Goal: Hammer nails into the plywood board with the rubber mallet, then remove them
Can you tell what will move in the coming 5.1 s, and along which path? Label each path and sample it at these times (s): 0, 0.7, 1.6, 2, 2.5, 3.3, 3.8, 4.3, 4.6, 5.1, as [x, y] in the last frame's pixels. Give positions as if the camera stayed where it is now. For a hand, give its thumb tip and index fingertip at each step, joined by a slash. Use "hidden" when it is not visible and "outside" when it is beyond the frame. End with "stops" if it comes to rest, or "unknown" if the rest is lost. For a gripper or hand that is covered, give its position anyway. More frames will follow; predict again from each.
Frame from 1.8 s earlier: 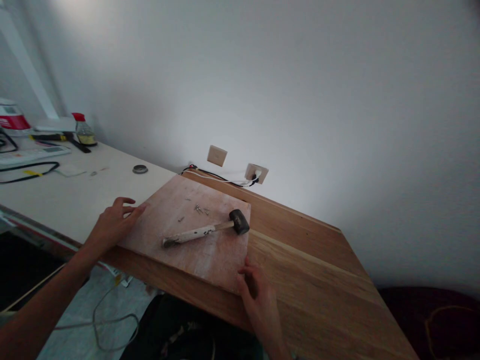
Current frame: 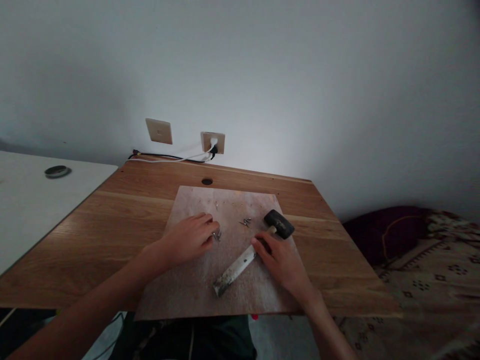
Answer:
rubber mallet with white handle: [253, 250] [289, 229] [304, 216] [309, 218] [311, 223] [310, 224] [307, 224] stops
small metal nail: hidden [216, 219] [264, 200] [264, 201] [264, 202] [264, 202] [263, 203] [266, 203] [266, 203] hidden
small metal nail: hidden hidden hidden hidden hidden hidden hidden hidden [244, 216] [253, 200]
left hand: [209, 237]/[214, 236] [212, 222]/[213, 225] [258, 203]/[265, 202] [259, 204]/[264, 204] [257, 204]/[263, 205] [259, 206]/[264, 198] [259, 205]/[265, 195] [244, 211]/[250, 207] [228, 218]/[232, 221] [249, 202]/[254, 202]
right hand: [253, 239]/[251, 246] [275, 231]/[278, 209] [278, 207]/[280, 206] [282, 207]/[283, 207] [281, 207]/[285, 207] [279, 206]/[285, 211] stops

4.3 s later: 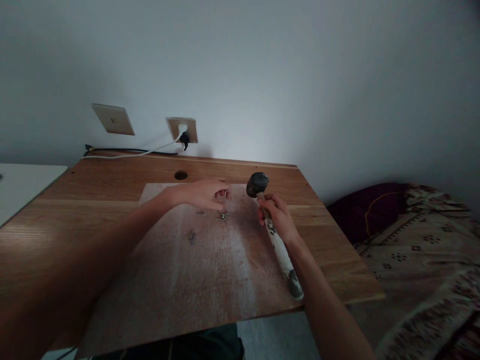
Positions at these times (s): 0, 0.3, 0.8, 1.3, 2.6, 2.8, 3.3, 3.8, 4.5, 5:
rubber mallet with white handle: [271, 227] [270, 227] [270, 226] [269, 221] [261, 224] [262, 224] [261, 224] [261, 225] [261, 220] [245, 229]
small metal nail: hidden [221, 212] [232, 193] [232, 194] hidden hidden hidden hidden hidden hidden
small metal nail: hidden hidden hidden hidden hidden hidden [214, 220] [222, 193] [222, 194] [219, 197]
left hand: [220, 207]/[227, 202] [203, 216]/[208, 219] [228, 196]/[233, 195] [230, 197]/[232, 196] [226, 216]/[225, 217] [222, 206]/[225, 205] [206, 222]/[208, 222] [215, 198]/[219, 201] [218, 200]/[226, 195] [220, 201]/[227, 188]
right hand: [257, 199]/[262, 203] [256, 198]/[263, 202] [255, 199]/[262, 204] [249, 193]/[253, 197] [248, 197]/[249, 199] [249, 198]/[250, 199] [248, 198]/[250, 200] [248, 197]/[250, 199] [242, 190]/[243, 194] [228, 203]/[231, 204]

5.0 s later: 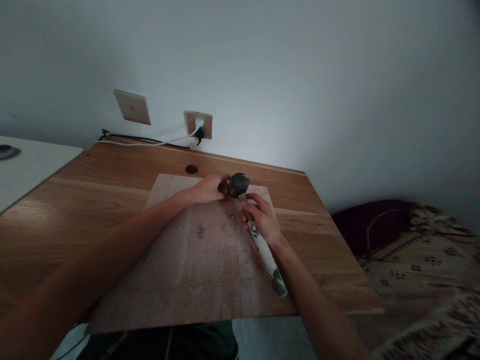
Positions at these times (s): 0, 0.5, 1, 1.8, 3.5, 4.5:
rubber mallet with white handle: [253, 228] [254, 229] [261, 224] [260, 225] [245, 226] [261, 217]
small metal nail: hidden hidden [231, 215] [222, 188] [216, 191] hidden
left hand: [229, 198]/[236, 187] [228, 198]/[236, 186] [224, 219]/[228, 218] [215, 193]/[215, 197] [220, 197]/[229, 187] [243, 213]/[244, 217]
right hand: [240, 201]/[241, 202] [240, 202]/[242, 203] [253, 196]/[252, 197] [251, 195]/[251, 197] [231, 200]/[232, 200] [261, 189]/[261, 189]

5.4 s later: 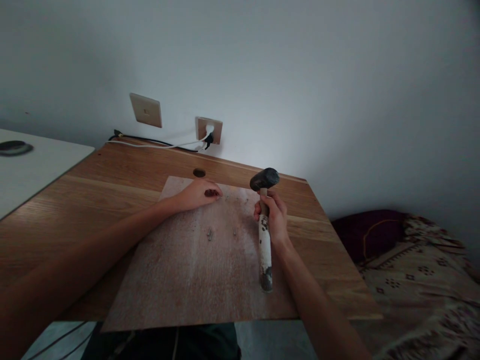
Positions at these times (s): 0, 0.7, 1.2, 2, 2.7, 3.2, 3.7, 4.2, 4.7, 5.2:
rubber mallet with white handle: [264, 224] [239, 231] [253, 224] [254, 224] [237, 226] [228, 229] [229, 230] [240, 223] stops
small metal nail: hidden hidden hidden hidden hidden hidden hidden hidden [210, 227] [202, 190]
left hand: [218, 197]/[220, 199] [214, 196]/[222, 186] [219, 206]/[224, 203] [210, 192]/[211, 192] [207, 197]/[213, 191] [208, 197]/[213, 188] [207, 199]/[214, 189] [205, 214]/[210, 210] [203, 223]/[206, 225] [200, 194]/[201, 194]
right hand: [261, 195]/[259, 196] [226, 201]/[229, 203] [248, 194]/[248, 196] [251, 194]/[252, 198] [224, 197]/[224, 198] [216, 201]/[219, 201] [215, 202]/[219, 202] [233, 195]/[234, 195] stops

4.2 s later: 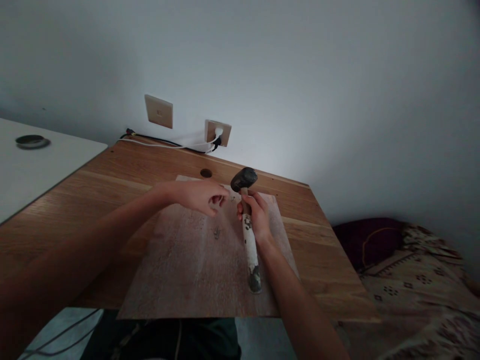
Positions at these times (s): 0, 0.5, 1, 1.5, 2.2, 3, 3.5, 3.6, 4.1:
rubber mallet with white handle: [247, 223] [247, 224] [246, 225] [237, 227] [228, 227] stops
small metal nail: hidden [218, 226] [210, 190] [210, 191] [207, 191] stops
left hand: [214, 213]/[218, 209] [211, 222]/[214, 224] [208, 194]/[209, 194] [207, 194]/[208, 194] [209, 196]/[215, 188] stops
right hand: [242, 196]/[241, 196] [242, 195]/[242, 196] [240, 196]/[239, 197] [230, 199]/[231, 200] [219, 201]/[219, 201] [216, 201]/[215, 203] [222, 198]/[221, 198] [220, 198]/[220, 199] [217, 200]/[217, 203]

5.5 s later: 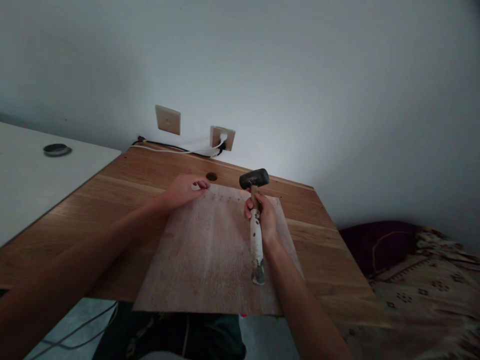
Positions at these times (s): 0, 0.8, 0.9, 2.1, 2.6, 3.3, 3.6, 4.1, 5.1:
plywood board: [227, 245] [227, 245] [227, 245] [227, 245] [227, 245] [267, 253] [305, 260] [292, 259] [217, 251]
rubber mallet with white handle: [255, 221] [237, 226] [231, 227] [245, 228] [237, 243] [334, 259] stops
left hand: [207, 192]/[210, 191] [206, 196]/[205, 196] [205, 196]/[207, 193] [203, 196]/[209, 186] [202, 196]/[207, 189] [227, 216]/[229, 188] [266, 224]/[266, 201] [260, 219]/[259, 200] [202, 198]/[200, 189]
right hand: [254, 192]/[249, 194] [231, 200]/[228, 200] [222, 202]/[222, 203] [244, 201]/[241, 201] [253, 242]/[251, 241] [301, 279]/[303, 264] [350, 290]/[351, 275] [373, 316]/[357, 294] [231, 252]/[216, 239]

